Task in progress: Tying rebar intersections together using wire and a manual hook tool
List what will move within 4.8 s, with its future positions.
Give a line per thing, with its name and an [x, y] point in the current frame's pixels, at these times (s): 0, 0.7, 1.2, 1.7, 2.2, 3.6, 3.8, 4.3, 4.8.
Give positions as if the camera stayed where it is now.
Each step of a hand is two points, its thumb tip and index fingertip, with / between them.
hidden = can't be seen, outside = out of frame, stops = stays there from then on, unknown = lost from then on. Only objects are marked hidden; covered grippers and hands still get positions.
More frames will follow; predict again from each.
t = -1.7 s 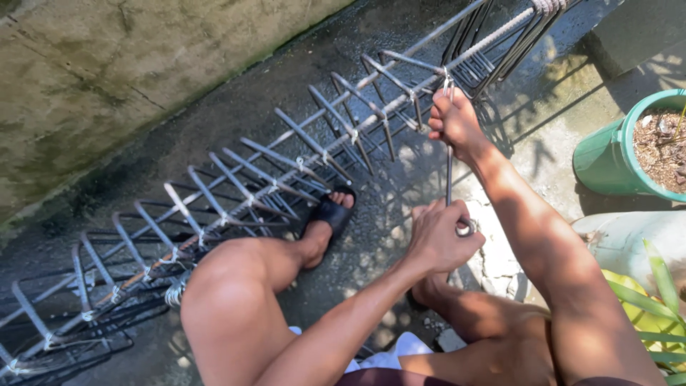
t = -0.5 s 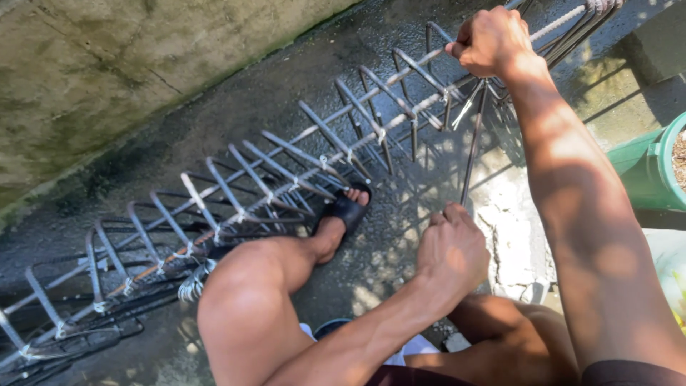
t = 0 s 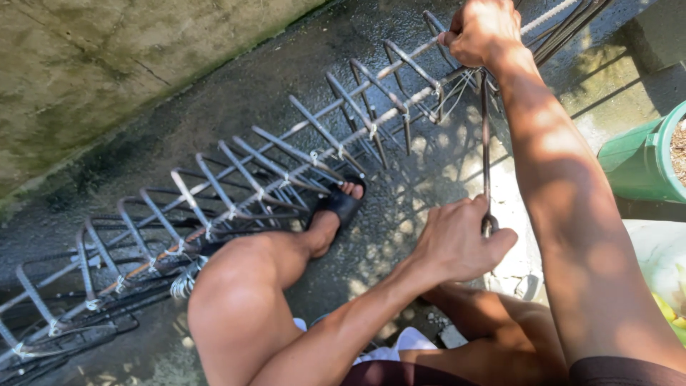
metal hook tool with loop handle: [486, 159] [467, 152] [469, 159] [465, 178] [456, 159] hidden hidden [510, 113] [451, 146]
piece of tie wire: [463, 84] [473, 71] [481, 71] [483, 71] [485, 71] hidden hidden hidden [481, 70]
left hand: [504, 235]/[479, 228] [465, 218]/[452, 229] [473, 227]/[457, 234] [443, 237]/[452, 178] [470, 240]/[446, 208] [685, 74]/[611, 96] [612, 56]/[584, 62] [556, 3]/[528, 85] [414, 152]/[436, 171]
right hand: [444, 38]/[457, 37] [516, 58]/[481, 84] [499, 59]/[476, 88] [476, 67]/[474, 101] [496, 59]/[488, 90] [490, 76]/[479, 83] [497, 77]/[491, 84] [514, 68]/[478, 79] [493, 69]/[482, 76]

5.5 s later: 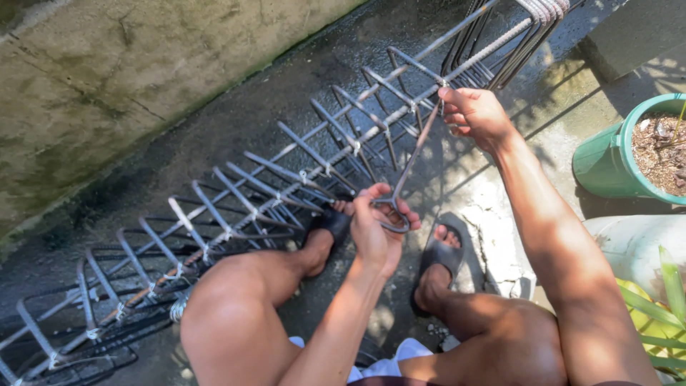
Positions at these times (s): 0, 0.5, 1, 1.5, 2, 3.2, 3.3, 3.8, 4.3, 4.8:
metal hook tool with loop handle: [407, 172] [428, 164] [414, 209] [352, 241] [228, 155] outside outside outside outside [220, 380]
piece of tie wire: [443, 92] [446, 84] [450, 85] [441, 106] hidden hidden hidden hidden hidden hidden
left hand: [364, 192]/[384, 191] [411, 188]/[420, 187] [406, 240]/[417, 252] [326, 319]/[338, 330] [253, 269]/[233, 200] [365, 352]/[353, 339] [364, 350]/[353, 347] outside outside outside/[174, 385]
right hand: [438, 91]/[445, 104] [445, 104]/[441, 104] [457, 78]/[461, 73] [437, 122]/[441, 81] [453, 114]/[457, 98] [207, 314]/[206, 305] [208, 314]/[205, 304] [216, 298]/[214, 289] [196, 301]/[196, 285] [113, 289]/[135, 288]

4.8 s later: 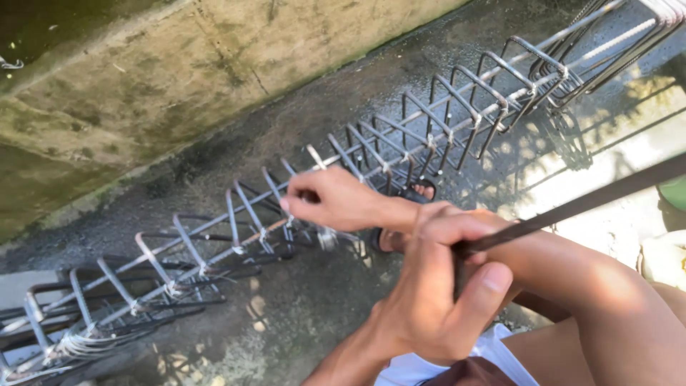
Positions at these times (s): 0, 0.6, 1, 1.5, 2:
metal hook tool with loop handle: [557, 214] [501, 95] [617, 58] [636, 71] [644, 100]
piece of tie wire: hidden [594, 47] outside outside [629, 108]
left hand: [500, 275]/[486, 229] [514, 161]/[489, 101] [573, 127]/[568, 131] [597, 158]/[583, 148] [576, 153]/[564, 157]
right hand: [290, 204]/[300, 209] [564, 28]/[573, 56] outside outside/[677, 69] [671, 109]/[618, 85]

